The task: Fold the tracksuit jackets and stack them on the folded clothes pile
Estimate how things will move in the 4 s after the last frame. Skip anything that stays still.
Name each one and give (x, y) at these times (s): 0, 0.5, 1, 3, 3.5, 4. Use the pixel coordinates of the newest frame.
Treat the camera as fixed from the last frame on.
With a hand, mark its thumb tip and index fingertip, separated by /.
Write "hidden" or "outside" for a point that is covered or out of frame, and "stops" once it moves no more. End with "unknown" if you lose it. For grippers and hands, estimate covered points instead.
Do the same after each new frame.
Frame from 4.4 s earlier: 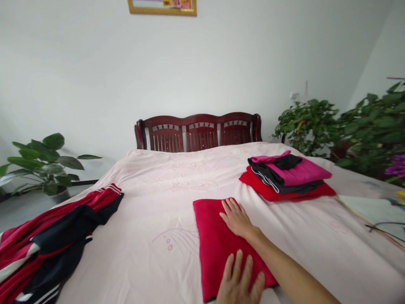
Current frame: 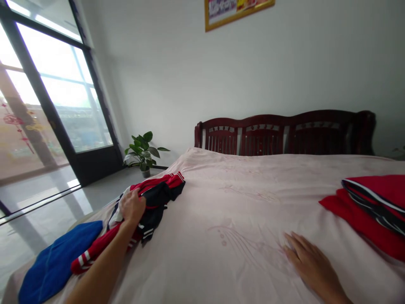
red, white and navy tracksuit jacket with blue badge: (130, 207) (134, 204) (215, 217) (202, 242) (225, 214) (226, 214)
left hand: (145, 197)/(142, 189) (137, 190)/(133, 191) (217, 175)/(223, 173) (155, 199)/(154, 191) (190, 194)/(188, 195) (196, 210)/(187, 206)
right hand: (288, 250)/(284, 239) (288, 248)/(285, 237) (321, 241)/(312, 234) (255, 220)/(252, 221) (318, 214)/(315, 214) (282, 213)/(284, 210)

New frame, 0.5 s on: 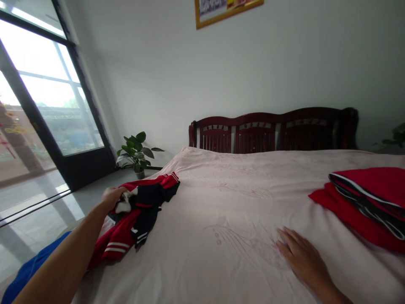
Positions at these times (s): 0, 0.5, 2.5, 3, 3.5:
red, white and navy tracksuit jacket with blue badge: (127, 207) (209, 216) (196, 243) (221, 213) (221, 213)
left hand: (129, 193)/(125, 194) (210, 174)/(216, 172) (148, 201)/(147, 193) (185, 195)/(183, 195) (191, 210)/(182, 206)
right hand: (281, 243)/(278, 232) (311, 234)/(303, 228) (248, 218)/(245, 218) (308, 208)/(306, 208) (274, 209)/(277, 206)

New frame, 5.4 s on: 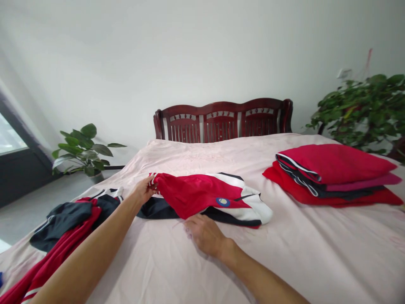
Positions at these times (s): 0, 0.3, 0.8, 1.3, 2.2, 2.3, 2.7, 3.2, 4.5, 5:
red, white and navy tracksuit jacket with blue badge: (199, 196) (201, 194) (196, 203) (192, 211) (194, 232) (194, 232) (194, 232) (191, 230) (195, 225) (203, 219)
left hand: (156, 176)/(155, 176) (155, 173)/(154, 173) (141, 203)/(140, 201) (143, 222)/(138, 225) (164, 215)/(165, 205) (181, 214)/(181, 203) (167, 214)/(165, 203) (161, 204)/(151, 200) unknown
right hand: (195, 228)/(185, 224) (179, 211)/(172, 204) (198, 221)/(193, 221) (260, 199)/(267, 195) (244, 201)/(239, 191) (227, 207)/(224, 195) (240, 210)/(240, 200) (242, 206)/(238, 199) (206, 163)/(208, 160) (289, 166)/(286, 161)

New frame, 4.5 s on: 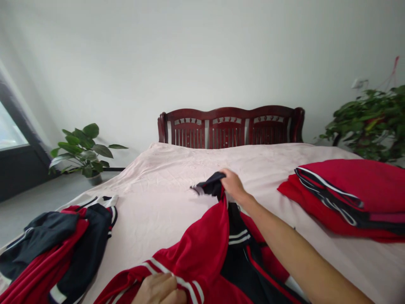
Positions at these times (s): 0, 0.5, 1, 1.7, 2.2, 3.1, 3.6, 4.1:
red, white and navy tracksuit jacket with blue badge: (202, 262) (216, 260) (201, 249) (202, 250) (198, 248) (209, 245) (215, 247) (204, 240)
right hand: (215, 175)/(217, 170) (334, 191)/(323, 182) (240, 162)/(241, 155) (253, 196)/(250, 192) (216, 187)/(215, 185) (228, 180)/(226, 186) (333, 173)/(325, 177) (259, 125)/(268, 112)

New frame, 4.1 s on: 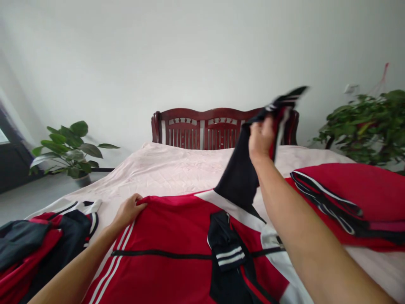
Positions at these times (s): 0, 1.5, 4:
red, white and navy tracksuit jacket with blue badge: (190, 258) (184, 288) (195, 266)
left hand: (146, 204)/(143, 206) outside/(212, 285) (146, 206)/(142, 210)
right hand: (253, 126)/(263, 112) outside (248, 212)/(252, 212)

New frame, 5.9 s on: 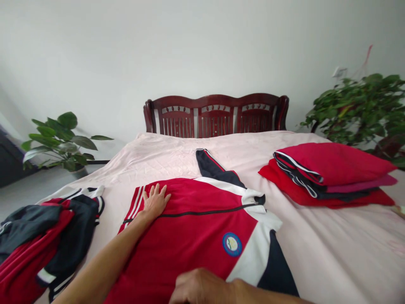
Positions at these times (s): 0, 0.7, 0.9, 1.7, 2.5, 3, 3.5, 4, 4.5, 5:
red, white and navy tracksuit jacket with blue badge: (196, 232) (196, 232) (190, 236) (185, 241) (189, 240) (188, 247) (188, 250) (187, 254) (187, 254) (190, 239)
left hand: (170, 194)/(167, 185) (122, 239)/(118, 228) (116, 246)/(108, 236) (105, 257)/(109, 245) (105, 257)/(109, 247) (99, 260)/(103, 251) (139, 297)/(135, 302) (153, 303)/(152, 302) (154, 265)/(155, 266) (143, 189)/(136, 193)
right hand: outside/(171, 301) (217, 267)/(213, 263) outside outside (289, 255)/(282, 245) outside outside (228, 294)/(225, 295) (241, 235)/(239, 239) (239, 182)/(245, 184)

